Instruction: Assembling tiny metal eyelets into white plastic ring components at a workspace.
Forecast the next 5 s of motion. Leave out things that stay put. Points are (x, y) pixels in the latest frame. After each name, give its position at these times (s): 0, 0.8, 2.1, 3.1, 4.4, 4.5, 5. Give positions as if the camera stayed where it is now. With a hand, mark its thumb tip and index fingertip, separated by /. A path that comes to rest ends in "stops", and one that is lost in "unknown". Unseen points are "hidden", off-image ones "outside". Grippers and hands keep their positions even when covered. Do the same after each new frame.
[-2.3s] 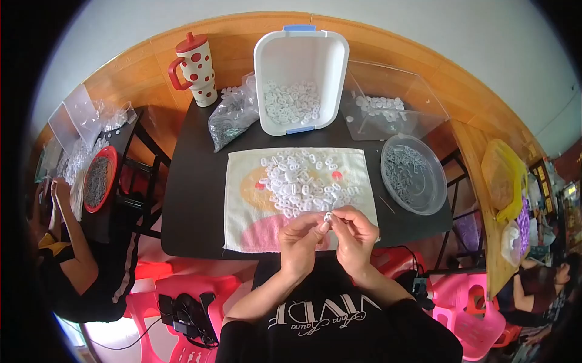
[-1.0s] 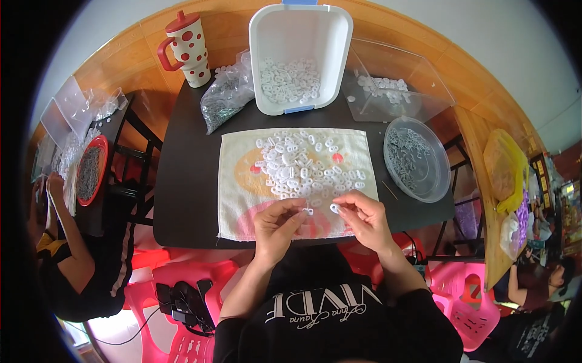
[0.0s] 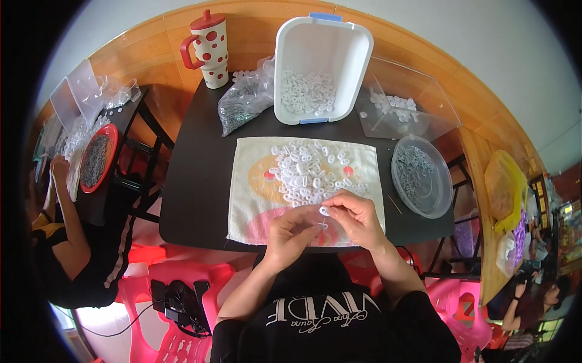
small white plastic insert with metal pin: (323, 226) (320, 222) (326, 224) (330, 214) (354, 220) (349, 233) (338, 225)
white oval plastic ring: (324, 211) (320, 216) (330, 208) (340, 211) (326, 211) stops
left hand: (318, 228)/(320, 208) (314, 224)/(315, 209) (313, 221)/(318, 225) (332, 221)/(335, 206) (324, 217)/(329, 205) stops
right hand: (329, 211)/(323, 205) (326, 220)/(322, 215) (334, 212)/(335, 207) (349, 213)/(349, 208) (365, 224)/(362, 215) (353, 230)/(350, 225) (341, 232)/(340, 230)

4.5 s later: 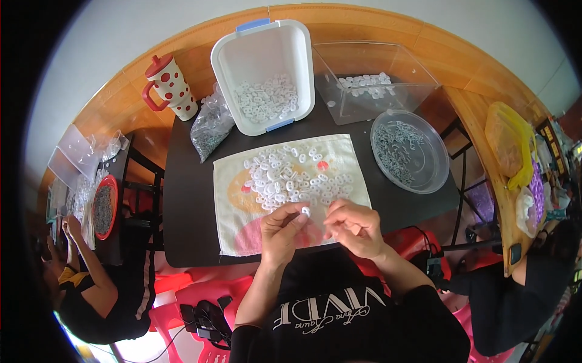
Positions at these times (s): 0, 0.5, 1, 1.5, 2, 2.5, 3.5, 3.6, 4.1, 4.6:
small white plastic insert with metal pin: (329, 231) (316, 225) (315, 228) (314, 226) (312, 213) hidden hidden hidden hidden hidden
white oval plastic ring: (306, 211) (307, 215) (309, 217) (307, 217) (306, 213) (297, 207) (287, 208) hidden hidden hidden
left hand: (303, 217)/(305, 205) (303, 220)/(306, 207) (305, 222)/(309, 209) (305, 223)/(309, 210) (302, 221)/(306, 209) (294, 215)/(297, 203) (285, 215)/(287, 204) (278, 217)/(278, 207) (298, 228)/(300, 220) (267, 218)/(274, 217)
right hand: (333, 227)/(327, 223) (321, 231)/(319, 230) (317, 233)/(319, 228) (317, 229)/(321, 227) (320, 224)/(313, 211) (327, 225)/(315, 218) (315, 228)/(313, 225) (320, 230)/(318, 228) (309, 227)/(308, 224) (303, 227)/(303, 220)

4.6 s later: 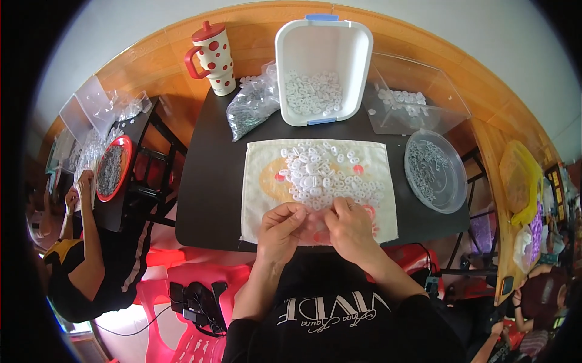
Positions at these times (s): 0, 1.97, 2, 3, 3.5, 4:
small white plastic insert with metal pin: hidden (345, 218) (345, 217) (346, 217) (344, 219) (333, 232)
white oval plastic ring: hidden hidden hidden hidden (344, 208) (336, 232)
left hand: (298, 209)/(305, 209) (335, 217)/(341, 214) (335, 217)/(342, 213) (336, 215)/(342, 214) (338, 218)/(344, 218) (327, 233)/(330, 230)
right hand: (329, 224)/(330, 218) (349, 216)/(350, 212) (350, 216)/(350, 212) (360, 208)/(357, 196) (351, 214)/(345, 202) (340, 235)/(338, 224)

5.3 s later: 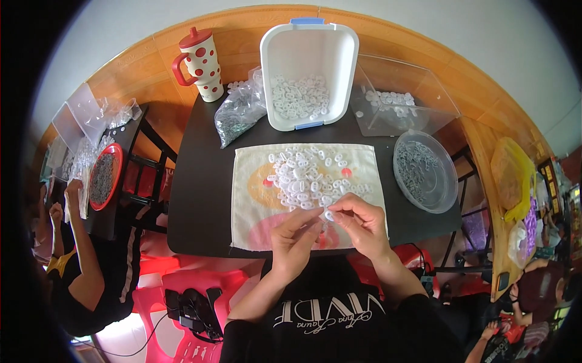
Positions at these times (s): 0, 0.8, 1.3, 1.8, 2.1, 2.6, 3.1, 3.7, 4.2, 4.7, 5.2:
small white plastic insert with metal pin: (325, 221) (326, 226) (329, 232) hidden hidden hidden hidden hidden hidden hidden hidden
white oval plastic ring: (329, 215) (327, 221) (327, 224) hidden hidden hidden hidden hidden (404, 116) hidden hidden
left hand: (318, 227)/(322, 210) (320, 229)/(322, 215) (322, 231)/(323, 215) (314, 233)/(321, 218) (312, 235)/(322, 218) (310, 234)/(320, 217) (301, 242)/(310, 234) (303, 243)/(308, 241) (312, 240)/(314, 233) (319, 238)/(323, 232) (315, 242)/(319, 235)
right hand: (334, 217)/(330, 209) (333, 223)/(330, 218) (332, 226)/(328, 222) (333, 228)/(322, 224) (334, 229)/(323, 226) (329, 232)/(322, 228) (323, 252)/(325, 246) (322, 254)/(322, 247) (410, 128)/(410, 130) (327, 193)/(321, 184) (334, 197)/(325, 191)

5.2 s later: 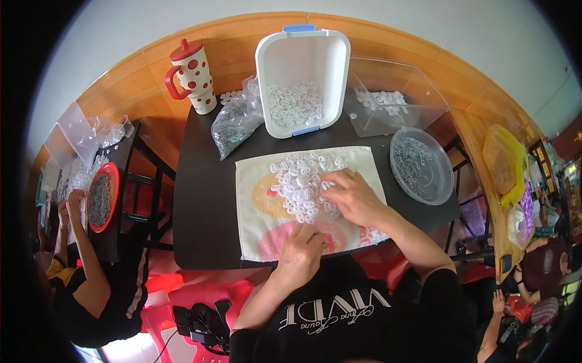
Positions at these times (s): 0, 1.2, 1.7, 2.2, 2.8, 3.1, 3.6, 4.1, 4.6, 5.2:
tiny metal pin: hidden hidden hidden hidden hidden (408, 162) (358, 206) (331, 223) stops
left hand: (323, 245)/(326, 238) (323, 244)/(324, 237) (324, 243)/(325, 237) (322, 228)/(325, 223) (319, 231)/(321, 227) (316, 232)/(317, 225) (321, 233)/(322, 221) (326, 233)/(325, 216) stops
right hand: (337, 199)/(327, 194) (337, 195)/(329, 190) (323, 188)/(322, 183) (334, 226)/(333, 223) (426, 171)/(423, 167) (418, 173)/(414, 168) (365, 208)/(364, 206) (337, 222)/(338, 223) (339, 222)/(338, 222) (333, 228)/(337, 226)

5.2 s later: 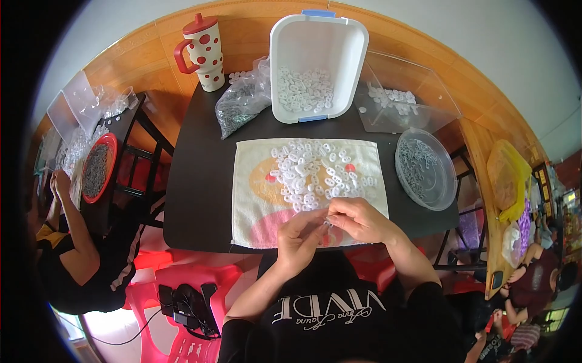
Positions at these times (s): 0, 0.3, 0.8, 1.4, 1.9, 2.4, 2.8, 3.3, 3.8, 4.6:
tiny metal pin: (326, 219) (326, 218) (322, 217) (317, 215) (315, 216) (318, 215) (324, 219) hidden hidden hidden
white oval plastic ring: hidden hidden hidden hidden hidden hidden (343, 209) (331, 209) (326, 211) (325, 214)
left hand: (324, 228)/(325, 210) (322, 227)/(322, 210) (321, 228)/(322, 211) (315, 223)/(315, 209) (312, 223)/(314, 209) (315, 223)/(316, 209) (321, 226)/(323, 209) (325, 227)/(326, 203) (323, 225)/(324, 204) (319, 222)/(321, 207)
right hand: (331, 221)/(334, 219) (336, 211)/(336, 206) (331, 217)/(326, 215) (341, 219)/(341, 213) (351, 229)/(347, 223) (344, 228)/(342, 224) (347, 209)/(348, 208) (337, 210)/(342, 211) (335, 211)/(336, 212) (333, 216)/(331, 212)

